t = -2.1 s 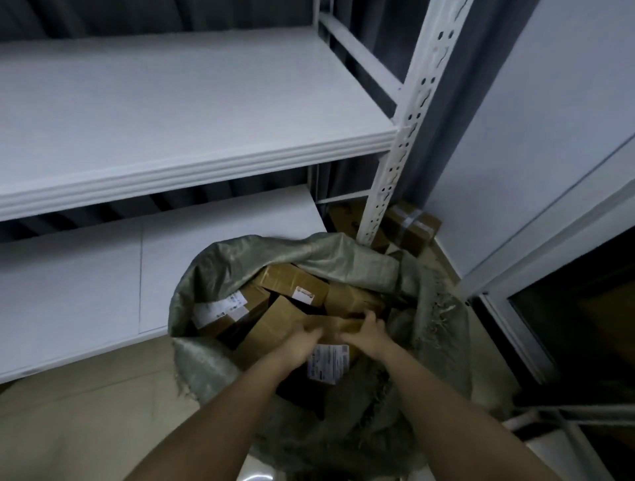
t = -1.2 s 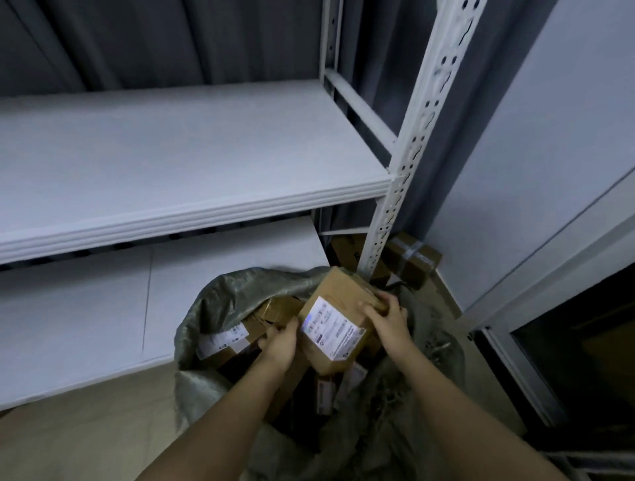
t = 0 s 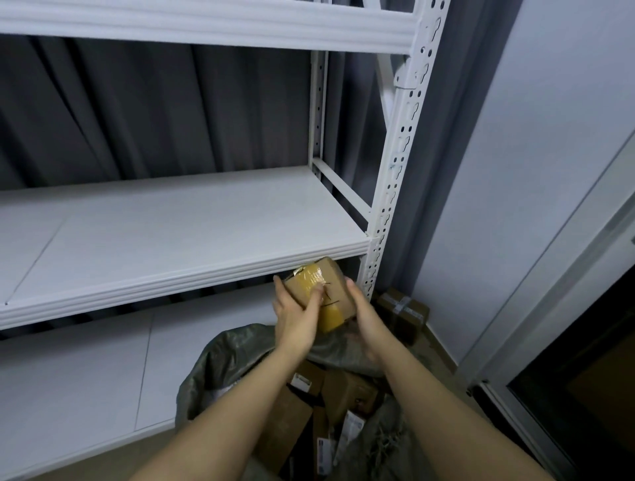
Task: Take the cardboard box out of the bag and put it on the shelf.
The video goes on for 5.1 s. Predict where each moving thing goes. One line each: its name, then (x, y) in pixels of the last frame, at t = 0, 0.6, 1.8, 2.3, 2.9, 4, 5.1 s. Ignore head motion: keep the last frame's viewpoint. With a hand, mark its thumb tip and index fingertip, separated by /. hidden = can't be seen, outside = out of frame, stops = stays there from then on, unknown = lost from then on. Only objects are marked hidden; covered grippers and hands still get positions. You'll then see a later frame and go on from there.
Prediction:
left hand: (319, 281)/(275, 273) (291, 278)/(315, 295) unknown
right hand: (346, 278)/(338, 278) (367, 269)/(353, 269) unknown

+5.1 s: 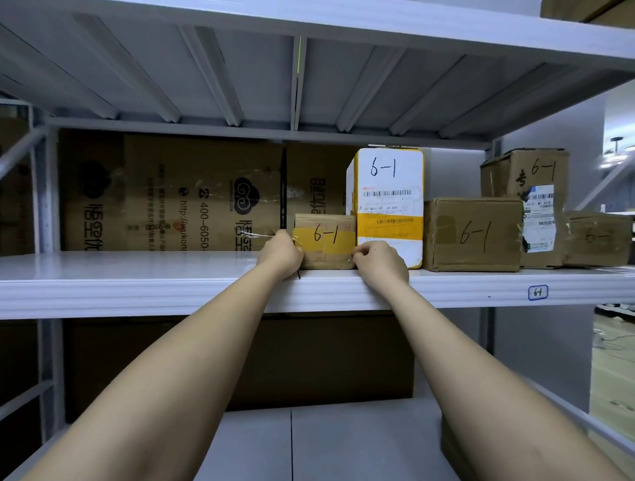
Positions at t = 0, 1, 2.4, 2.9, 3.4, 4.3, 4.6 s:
small cardboard box with yellow tape marked 6-1: (325, 241) (312, 246) hidden hidden hidden hidden hidden
left hand: (297, 244)/(288, 242) (115, 274)/(123, 266) unknown
right hand: (362, 252)/(350, 253) (171, 278)/(158, 275) unknown

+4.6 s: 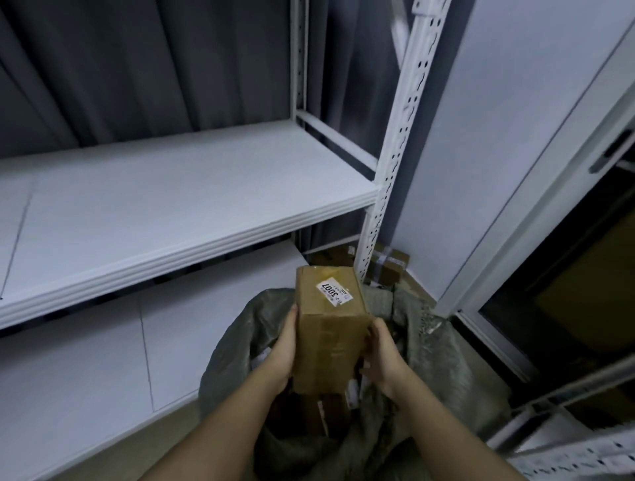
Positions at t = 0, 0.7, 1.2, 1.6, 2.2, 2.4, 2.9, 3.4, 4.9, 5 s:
tall cardboard box with 3007 sticker: (328, 330) (387, 309) (413, 337) (396, 351) (365, 305) (359, 311) (341, 333) (377, 274) (385, 410) (368, 372)
left hand: (295, 301)/(314, 317) (382, 314)/(356, 279) (369, 406)/(366, 321) (334, 313)/(364, 316) (308, 309)/(327, 295) (291, 300)/(329, 296) (273, 309)/(345, 316) (367, 336)/(288, 280) outside/(354, 343) (335, 425)/(332, 321)
right hand: (368, 313)/(347, 322) (417, 367)/(417, 314) (549, 335)/(457, 314) (501, 323)/(425, 326) (438, 311)/(415, 288) (432, 313)/(407, 289) (444, 344)/(418, 296) (450, 347)/(398, 327) (504, 302)/(448, 258) (504, 233)/(489, 193)

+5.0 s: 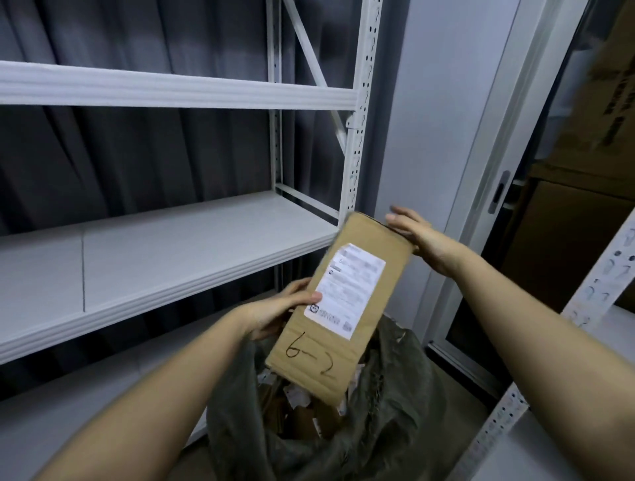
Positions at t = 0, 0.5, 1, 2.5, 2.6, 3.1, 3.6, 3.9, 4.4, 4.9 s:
tall cardboard box with 3007 sticker: (340, 307) (387, 290) (626, 367) hidden hidden outside outside outside outside outside
left hand: (324, 300)/(318, 282) (375, 285)/(380, 290) outside unknown
right hand: (381, 215)/(384, 208) (422, 293)/(419, 290) outside unknown

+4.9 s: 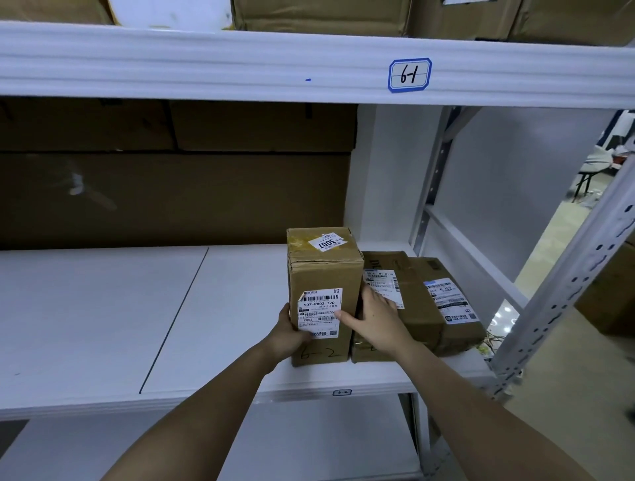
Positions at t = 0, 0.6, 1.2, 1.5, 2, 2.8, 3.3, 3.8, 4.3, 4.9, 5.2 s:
left hand: (312, 337)/(302, 308) (310, 342)/(293, 311) (170, 342)/(158, 321) outside outside unknown
right hand: (334, 307)/(351, 283) (334, 305)/(355, 275) (158, 263)/(161, 235) outside outside outside outside unknown

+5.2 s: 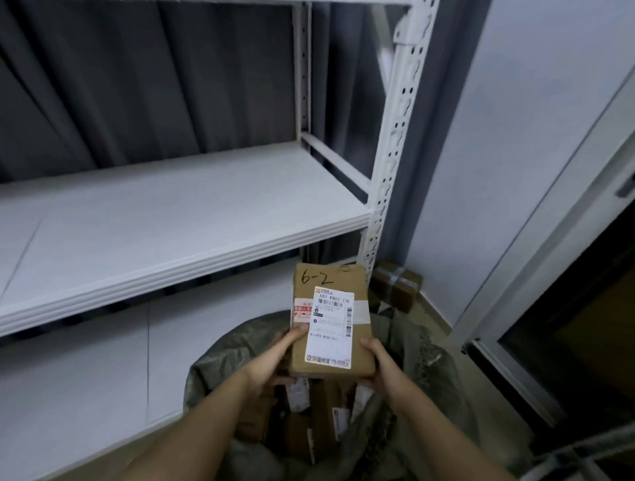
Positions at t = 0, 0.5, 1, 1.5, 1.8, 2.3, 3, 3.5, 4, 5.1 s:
cardboard box with red and white tape marked 6-2: (331, 320) (424, 357) outside hidden hidden hidden hidden hidden hidden hidden
left hand: (310, 324)/(302, 329) (390, 383)/(382, 358) outside unknown
right hand: (358, 339)/(351, 341) (479, 392)/(440, 384) outside unknown

